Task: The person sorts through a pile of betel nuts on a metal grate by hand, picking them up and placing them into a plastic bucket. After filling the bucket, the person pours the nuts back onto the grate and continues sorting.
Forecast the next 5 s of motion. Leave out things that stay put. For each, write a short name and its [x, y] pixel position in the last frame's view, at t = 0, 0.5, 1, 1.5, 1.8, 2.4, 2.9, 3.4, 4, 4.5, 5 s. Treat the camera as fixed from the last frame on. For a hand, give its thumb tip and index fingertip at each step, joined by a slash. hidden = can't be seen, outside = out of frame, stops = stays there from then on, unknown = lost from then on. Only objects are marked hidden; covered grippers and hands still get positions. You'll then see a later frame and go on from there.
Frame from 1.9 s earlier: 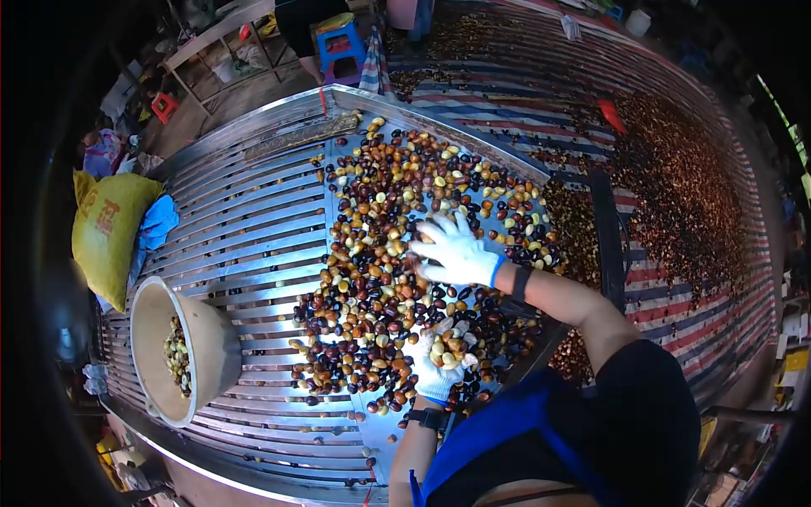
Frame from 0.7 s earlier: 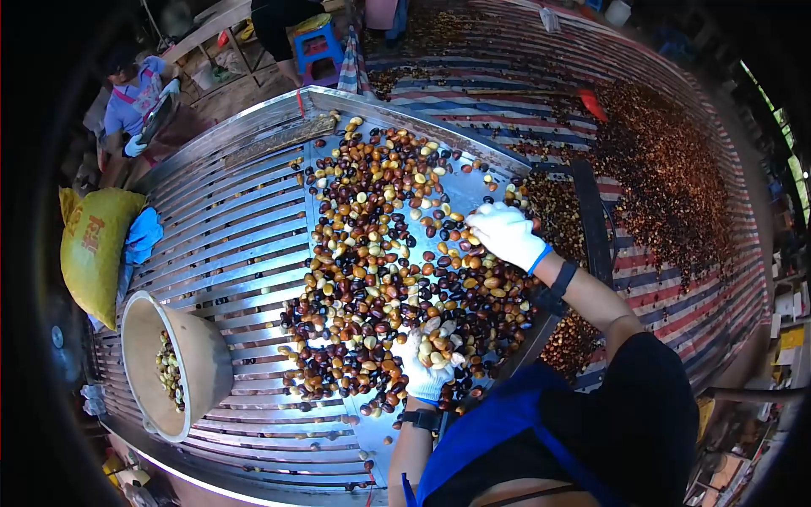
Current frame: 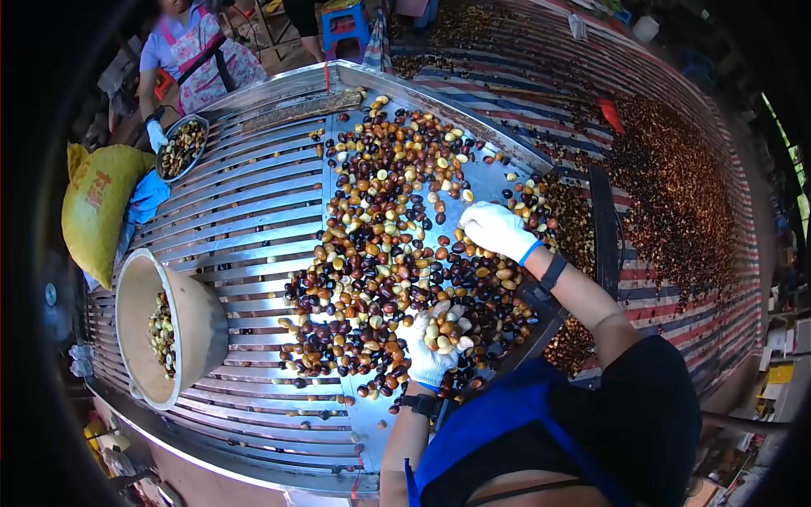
handful of pale betel nuts: [442, 333] [438, 336] [430, 338] [415, 340] [407, 354] [381, 385] [137, 397] hidden hidden hidden hidden
left hand: [419, 313]/[444, 303] [411, 314]/[438, 305] [405, 316]/[430, 303] [387, 321]/[406, 309] [380, 337]/[396, 321] [344, 376]/[362, 357] [119, 406]/[124, 379] [272, 372]/[258, 371] [305, 405]/[281, 403] [311, 408]/[286, 406] [347, 407]/[322, 406]
right hand: [468, 226]/[466, 225] [418, 235]/[414, 232] [422, 215]/[419, 212] [418, 338]/[411, 326] [411, 357]/[400, 344] [389, 271]/[390, 270] [395, 279]/[395, 270] [394, 278]/[393, 269] [395, 277]/[397, 269] [394, 265]/[395, 254] [390, 267]/[390, 254]

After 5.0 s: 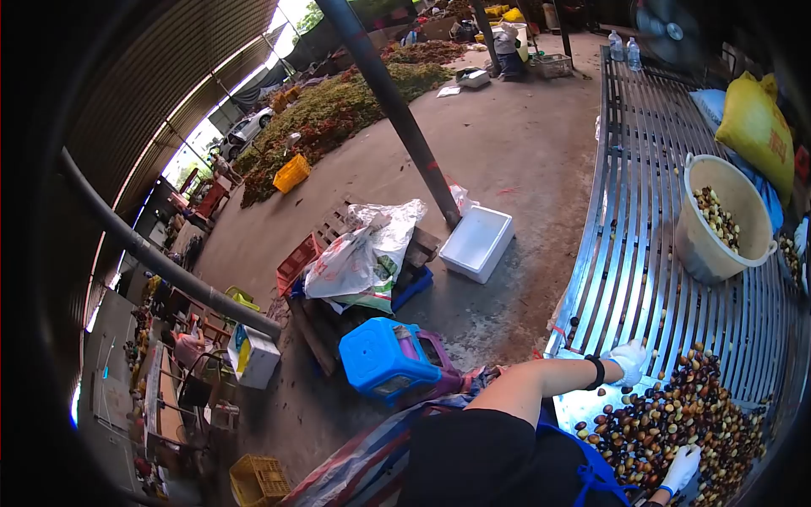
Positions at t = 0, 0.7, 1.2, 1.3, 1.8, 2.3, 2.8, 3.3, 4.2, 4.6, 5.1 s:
left hand: [633, 375]/[637, 350] [635, 362]/[633, 349] [628, 400]/[629, 390] [647, 374]/[649, 356] [641, 399]/[648, 381] [645, 377]/[645, 364] [654, 359]/[651, 352] [637, 312]/[637, 304] [632, 371]/[631, 370] [596, 416]/[614, 401] [588, 453]/[594, 436]
right hand: [688, 446]/[692, 448] [688, 447]/[692, 447] [689, 446]/[693, 447] [689, 445]/[692, 446] [688, 447]/[691, 446] [687, 448]/[690, 450] [686, 447]/[689, 448] [688, 447]/[690, 450] [687, 447]/[689, 449] [698, 464]/[696, 448] [623, 458]/[626, 449]

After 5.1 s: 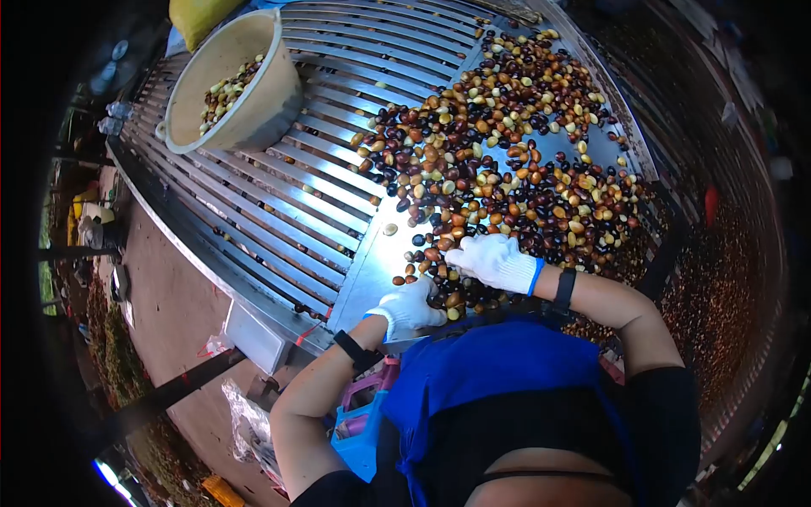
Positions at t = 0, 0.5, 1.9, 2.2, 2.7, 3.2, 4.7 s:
handful of yellow and brown betel nuts: hidden hidden hidden [617, 254] hidden hidden [515, 199]
left hand: [445, 319]/[428, 303] [488, 286]/[499, 280] [499, 259]/[517, 250] [536, 291]/[558, 293] [525, 240]/[546, 226] [463, 302]/[468, 304] [465, 211]/[466, 189]
right hand: [466, 263]/[456, 259] [535, 198]/[541, 207] [570, 232]/[567, 235] [613, 235]/[603, 228] [600, 259]/[596, 255] [589, 263]/[583, 260] [513, 179]/[502, 175]

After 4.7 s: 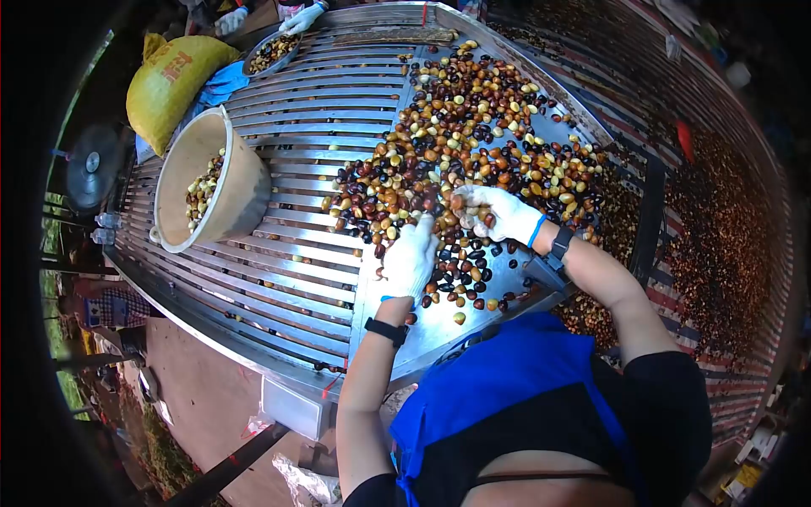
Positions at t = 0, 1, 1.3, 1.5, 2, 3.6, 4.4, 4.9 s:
handful of yellow and brown betel nuts: [474, 212] hidden hidden hidden hidden [430, 289] [412, 288] [411, 285]
left hand: [434, 237]/[428, 218] [426, 330]/[426, 327] [464, 298]/[472, 282] [461, 292]/[467, 284] [490, 287]/[495, 277] [417, 261]/[435, 260] [396, 266]/[409, 260] [393, 264]/[406, 259]
right hand: [466, 194]/[455, 194] [525, 166]/[521, 157] [552, 200]/[545, 189] [593, 183]/[587, 175] [539, 210]/[535, 204] [427, 264]/[422, 257] [581, 176]/[573, 168] [573, 155]/[572, 155]

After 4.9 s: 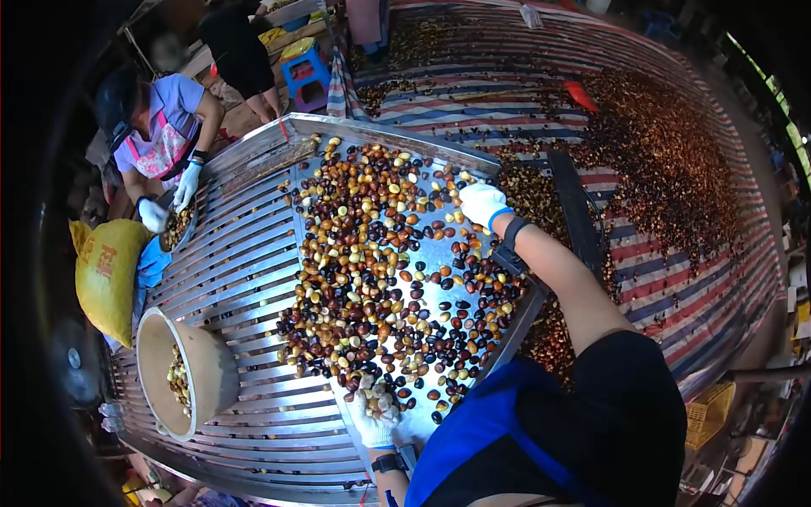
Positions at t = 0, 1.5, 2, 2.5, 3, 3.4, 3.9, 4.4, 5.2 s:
handful of yellow and brown betel nuts: [378, 401] [393, 368] [389, 367] [392, 368] [382, 385] [391, 393] [391, 390] [388, 385] [381, 376]
left hand: [354, 391]/[362, 381] [368, 348]/[384, 343] [363, 349]/[381, 339] [366, 355]/[381, 340] [359, 374]/[375, 360] [373, 378]/[388, 371] [369, 377]/[389, 365] [363, 370]/[383, 359] [356, 366]/[373, 349]
right hand: [467, 203]/[467, 202] [359, 278]/[360, 274] [369, 266]/[370, 262] [317, 308]/[308, 295] [395, 292]/[383, 274] [362, 364]/[343, 355] [379, 301]/[374, 291] [355, 303]/[352, 299] [339, 301]/[338, 298]

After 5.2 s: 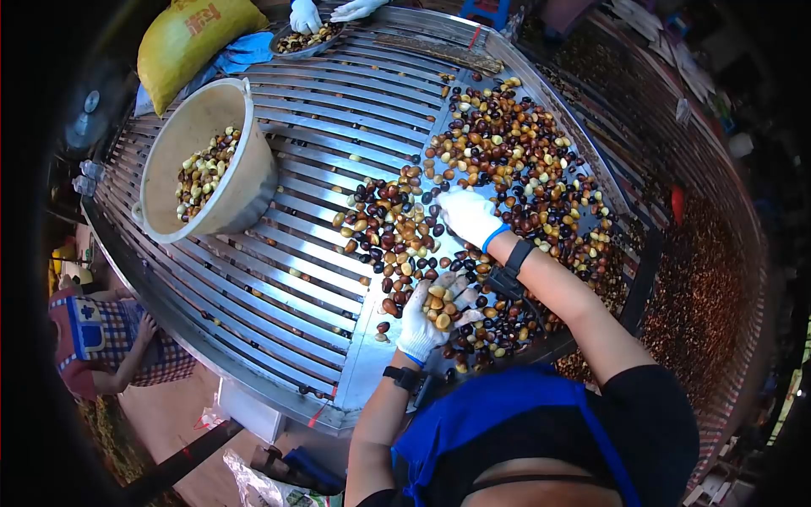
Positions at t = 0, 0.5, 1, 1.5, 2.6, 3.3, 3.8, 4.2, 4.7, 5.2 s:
handful of yellow and brown betel nuts: [440, 307] [442, 311] [444, 316] [442, 314] [421, 332] [432, 339] [421, 348] [410, 349] [408, 363] [412, 362]
left hand: [422, 282]/[450, 277] [427, 281]/[447, 276] [428, 287]/[450, 286] [426, 287]/[449, 286] [407, 305]/[430, 310] [419, 308]/[438, 320] [409, 317]/[434, 321] [397, 319]/[424, 319] [395, 335]/[415, 332] [396, 334]/[420, 333]
right hand: [446, 212]/[444, 208] [462, 290]/[451, 283] [563, 227]/[568, 204] [499, 218]/[498, 216] [510, 301]/[500, 286] [546, 319]/[542, 310] [539, 325]/[530, 320] [530, 300]/[527, 296] [494, 311]/[490, 302] [483, 316]/[473, 306]

